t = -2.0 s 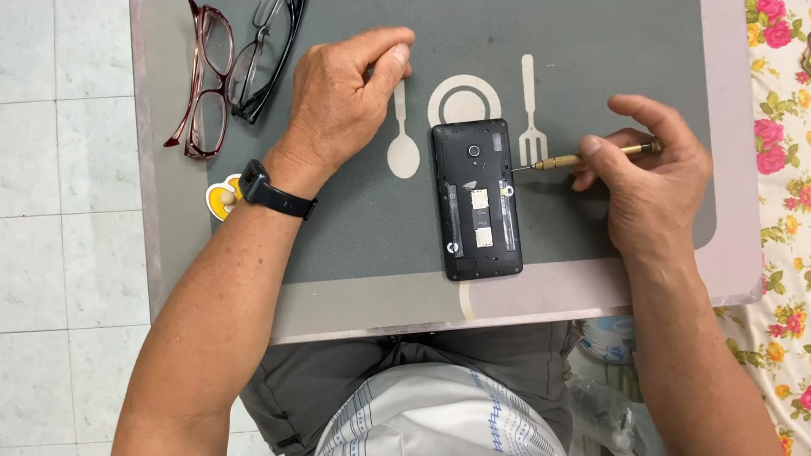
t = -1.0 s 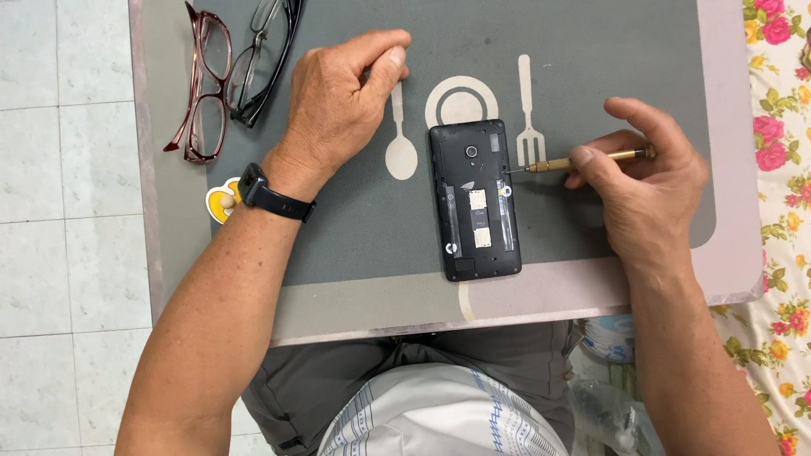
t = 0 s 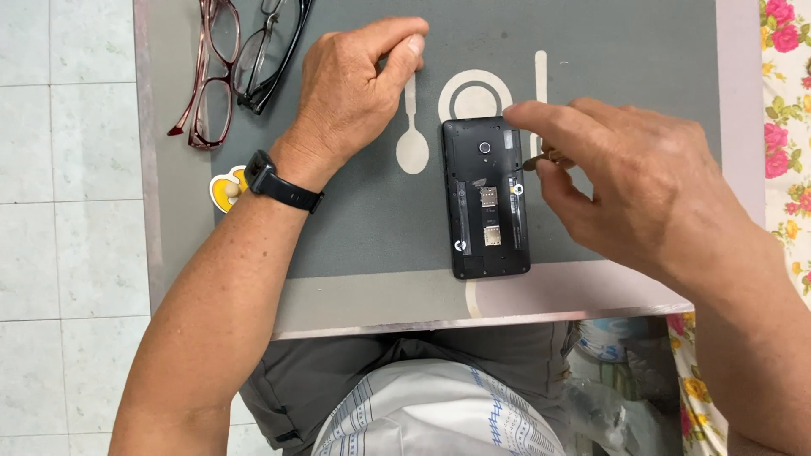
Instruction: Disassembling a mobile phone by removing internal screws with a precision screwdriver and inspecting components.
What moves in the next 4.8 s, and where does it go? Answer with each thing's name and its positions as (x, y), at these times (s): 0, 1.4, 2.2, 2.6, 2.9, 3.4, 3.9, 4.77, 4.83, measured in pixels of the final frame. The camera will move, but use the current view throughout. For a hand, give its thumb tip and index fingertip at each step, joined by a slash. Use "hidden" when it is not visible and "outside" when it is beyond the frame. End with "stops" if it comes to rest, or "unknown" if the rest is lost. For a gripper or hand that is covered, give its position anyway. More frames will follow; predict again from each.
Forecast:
brass precision screwdriver: (547, 158) (558, 151) (531, 164) (528, 165) (554, 156) (547, 158) (532, 164) stops
left hand: (411, 42)/(428, 35) (413, 39)/(429, 32) (412, 38)/(424, 45) (409, 40)/(415, 56) (412, 40)/(422, 49) (410, 40)/(425, 44) (410, 41)/(420, 52) (406, 40)/(402, 70) (406, 39)/(403, 69)
right hand: (566, 148)/(517, 119) (541, 137)/(534, 107) (538, 152)/(501, 128) (527, 134)/(529, 113) (560, 135)/(522, 118) (569, 137)/(522, 116) (555, 128)/(527, 125) (546, 146)/(506, 122) (547, 139)/(512, 117)

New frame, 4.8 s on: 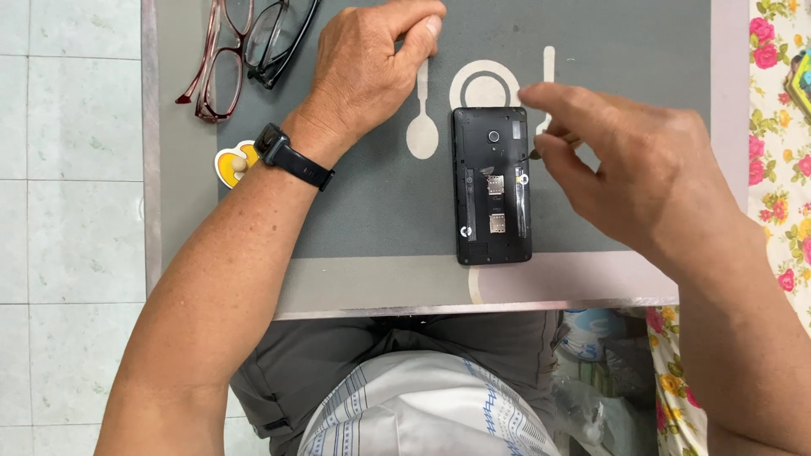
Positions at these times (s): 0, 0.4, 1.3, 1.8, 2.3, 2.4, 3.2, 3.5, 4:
brass precision screwdriver: (540, 153) (537, 156) (543, 156) (561, 144) (541, 156) (542, 155) (565, 139) (570, 136) (557, 143)
right hand: (560, 129)/(529, 104) (557, 138)/(524, 112) (558, 138)/(529, 113) (551, 131)/(538, 103) (562, 134)/(528, 111) (562, 132)/(529, 109) (562, 125)/(542, 87) (579, 123)/(548, 85) (570, 116)/(547, 105)

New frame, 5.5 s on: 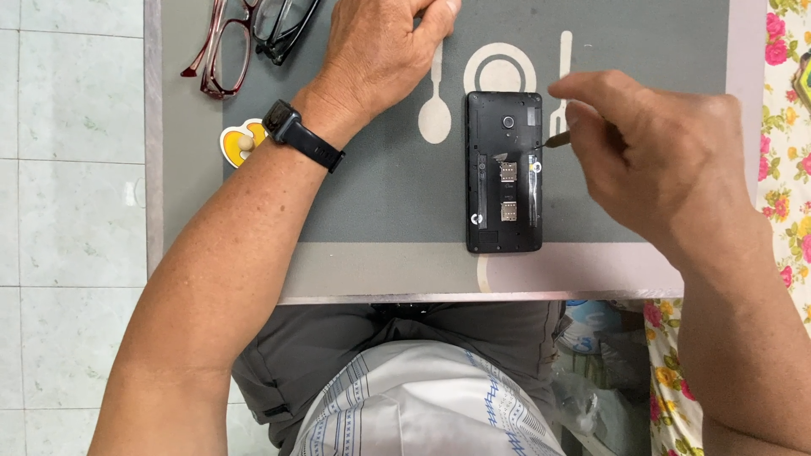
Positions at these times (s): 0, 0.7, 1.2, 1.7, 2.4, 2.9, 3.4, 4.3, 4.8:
right hand: (590, 104)/(561, 90) (596, 108)/(559, 88) (596, 107)/(563, 88) (595, 108)/(567, 87) (579, 120)/(550, 84) (577, 118)/(550, 86) (575, 111)/(553, 86) (563, 106)/(570, 78) (581, 115)/(570, 75)

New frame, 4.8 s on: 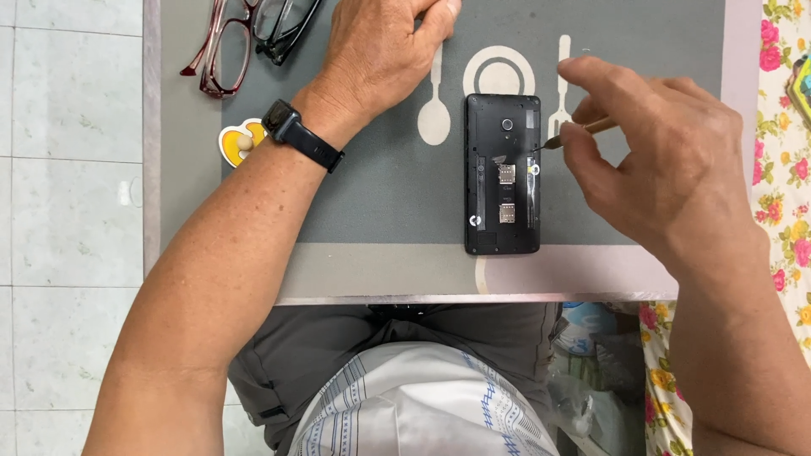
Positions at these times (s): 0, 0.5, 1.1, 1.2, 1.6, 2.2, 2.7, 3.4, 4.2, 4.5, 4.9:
brass precision screwdriver: (585, 130) (586, 132) (584, 134) (586, 133) (590, 126) (592, 128) (588, 118) outside (581, 3) (497, 50) (479, 36)
right hand: (580, 119)/(570, 80) (573, 112)/(569, 83) (572, 109)/(576, 83) (576, 111)/(575, 80) (579, 107)/(578, 72) (593, 119)/(575, 79) (580, 112)/(562, 68) outside outside (535, 43)/outside (656, 254)/(640, 212)

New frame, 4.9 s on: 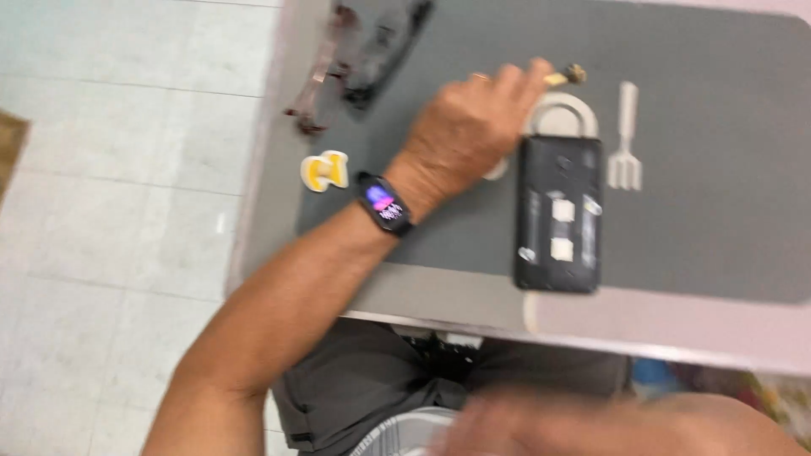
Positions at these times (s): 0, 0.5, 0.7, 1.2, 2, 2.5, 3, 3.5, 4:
brass precision screwdriver: (542, 81) (535, 101) (541, 95) (479, 41) (536, 89) (536, 88) (536, 85) (536, 80) (588, 78)
left hand: (520, 87)/(537, 68) (507, 77)/(519, 91) (514, 70)/(526, 79) (486, 31)/(487, 5) (539, 93)/(547, 70) (537, 92)/(545, 71) (537, 90)/(544, 61) (540, 84)/(543, 35) (579, 96)/(637, 24)
right hand: (758, 319)/(733, 267) outside/(741, 5) (703, 9)/(692, 18) (672, 22)/(661, 52) (667, 21)/(650, 35) (668, 21)/(650, 40) (665, 18)/(645, 31) (664, 18)/(651, 46) (616, 58)/(599, 47)

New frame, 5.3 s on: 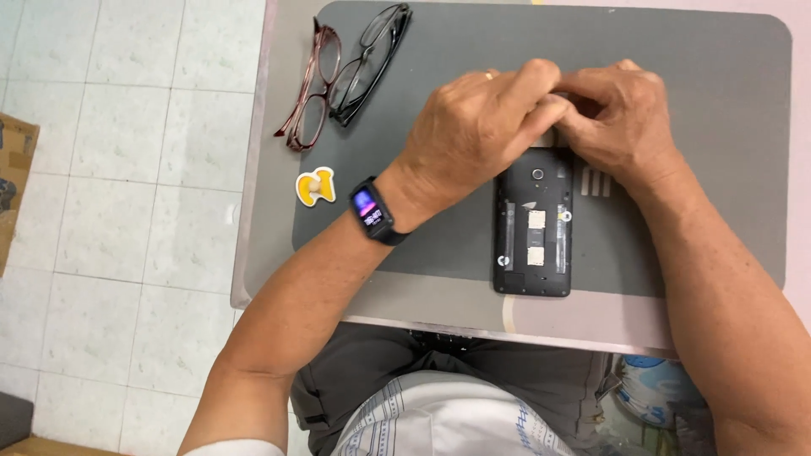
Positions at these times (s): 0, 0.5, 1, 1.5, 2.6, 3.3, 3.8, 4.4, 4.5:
brass precision screwdriver: hidden (521, 114) (500, 112) hidden hidden hidden hidden hidden hidden
left hand: (551, 93)/(547, 86) (555, 113)/(543, 88) (531, 114)/(536, 78) (544, 121)/(558, 80) (538, 103)/(572, 82) (538, 113)/(569, 68) (530, 119)/(599, 83) (536, 124)/(585, 66) (533, 116)/(583, 62)

